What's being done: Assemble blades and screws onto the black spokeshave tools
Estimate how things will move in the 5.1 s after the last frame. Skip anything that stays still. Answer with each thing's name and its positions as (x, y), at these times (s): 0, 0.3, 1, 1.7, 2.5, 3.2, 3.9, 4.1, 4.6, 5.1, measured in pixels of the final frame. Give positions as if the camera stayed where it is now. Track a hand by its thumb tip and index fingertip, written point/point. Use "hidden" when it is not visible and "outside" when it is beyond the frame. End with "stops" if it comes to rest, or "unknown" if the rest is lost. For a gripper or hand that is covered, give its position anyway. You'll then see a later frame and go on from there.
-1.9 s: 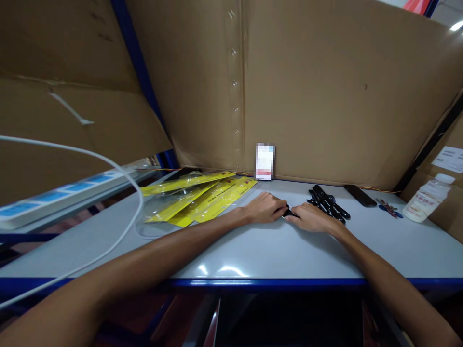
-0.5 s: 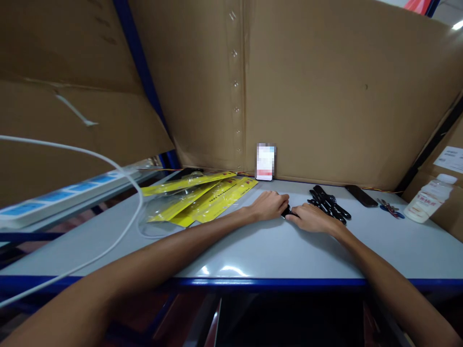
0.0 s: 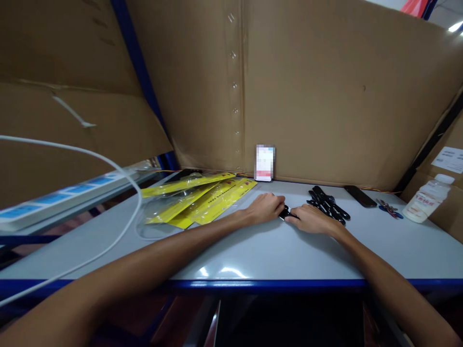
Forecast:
black spokeshave body: (285, 212) (285, 213) (285, 213) (287, 214) (286, 214) (291, 209) (294, 199) (298, 196) (319, 172) (340, 165)
left hand: (281, 205)/(277, 211) (281, 210)/(276, 213) (287, 208)/(278, 211) (286, 210)/(283, 214) (288, 210)/(281, 209) (285, 208)/(288, 208) (282, 211)/(288, 204) (284, 211)/(285, 208) (294, 213)/(290, 208) (316, 202)/(317, 200)
right hand: (286, 218)/(293, 222) (286, 219)/(294, 223) (287, 218)/(293, 222) (288, 217)/(292, 221) (287, 218)/(291, 219) (292, 214)/(298, 219) (308, 205)/(302, 200) (310, 202)/(307, 197) (325, 180)/(325, 181) (343, 173)/(343, 173)

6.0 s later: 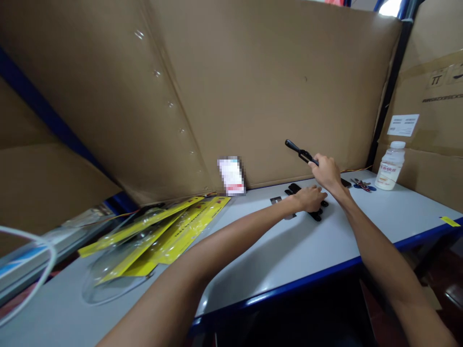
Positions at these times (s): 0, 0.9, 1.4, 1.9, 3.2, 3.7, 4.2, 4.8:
black spokeshave body: (306, 156) (300, 160) (299, 163) (298, 163) (261, 226) stops
slotted steel blade: (276, 200) (278, 200) (279, 199) hidden (256, 211) (256, 214) (256, 220) (254, 219)
left hand: (317, 201)/(324, 199) (280, 207)/(281, 203) (281, 202)/(278, 201) unknown
right hand: (310, 163)/(312, 164) (306, 167)/(308, 169) (306, 168)/(307, 170) (305, 169)/(307, 171) (269, 231)/(280, 227) stops

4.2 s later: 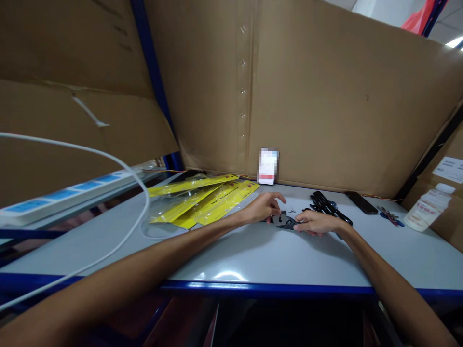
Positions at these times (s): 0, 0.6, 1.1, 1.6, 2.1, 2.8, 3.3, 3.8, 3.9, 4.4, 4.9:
black spokeshave body: (287, 224) (285, 223) (286, 223) (286, 224) (287, 228) (288, 230) (303, 241) (304, 240) (304, 240) (300, 239) (297, 237)
slotted steel blade: (282, 216) (281, 214) (287, 215) (289, 216) (287, 223) (287, 225) (303, 235) (304, 234) (303, 235) (300, 235) (298, 233)
black blade cap: (306, 210) (306, 210) (306, 210) (306, 210) (306, 210) (306, 210) (306, 210) (310, 207) (309, 207) (297, 223) (296, 228)
left hand: (282, 213)/(284, 208) (282, 212)/(283, 210) (286, 213)/(285, 212) (287, 214)/(285, 213) (287, 221)/(285, 220) (284, 217)/(286, 213) (305, 203)/(311, 202) (304, 210)/(310, 208) (305, 210)/(310, 208) (299, 219)/(295, 224) (295, 228)/(296, 229)
right hand: (294, 230)/(303, 231) (294, 229)/(302, 232) (293, 229)/(302, 231) (295, 231)/(303, 232) (290, 225)/(304, 232) (293, 227)/(305, 235) (307, 240)/(322, 248) (308, 240)/(324, 247) (307, 241)/(323, 248) (305, 240)/(320, 246) (302, 238)/(316, 242)

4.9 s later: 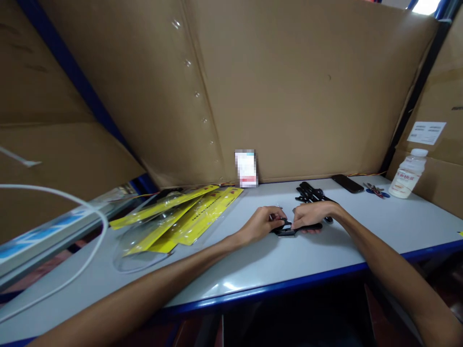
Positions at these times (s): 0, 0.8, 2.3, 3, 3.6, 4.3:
left hand: (283, 223)/(285, 224) (276, 207)/(277, 203) (283, 221)/(288, 226) (287, 222)/(291, 226) stops
right hand: (291, 231)/(306, 232) (285, 233)/(305, 232) (294, 240)/(307, 230) (296, 236)/(306, 227) stops

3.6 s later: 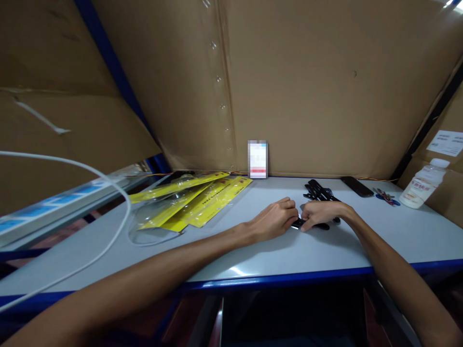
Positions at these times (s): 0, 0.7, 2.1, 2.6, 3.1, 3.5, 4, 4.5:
left hand: (296, 217)/(297, 222) (295, 218)/(298, 221) (294, 216)/(298, 220) (294, 218)/(295, 222) (294, 219)/(296, 223) (297, 221)/(300, 219) (299, 226)/(295, 220) (297, 220)/(296, 214)

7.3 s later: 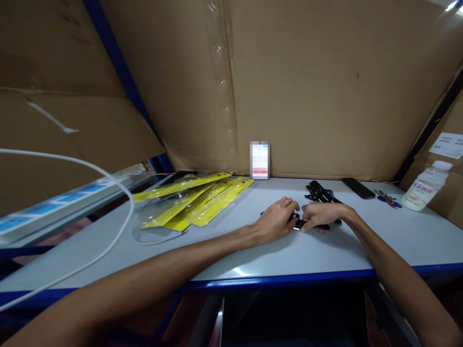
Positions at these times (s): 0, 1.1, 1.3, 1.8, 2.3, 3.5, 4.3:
left hand: (293, 217)/(297, 215) (297, 223)/(300, 220) (295, 221)/(301, 221) (293, 220)/(303, 223) (297, 223)/(301, 225) (293, 228)/(300, 222) (292, 217)/(288, 218)

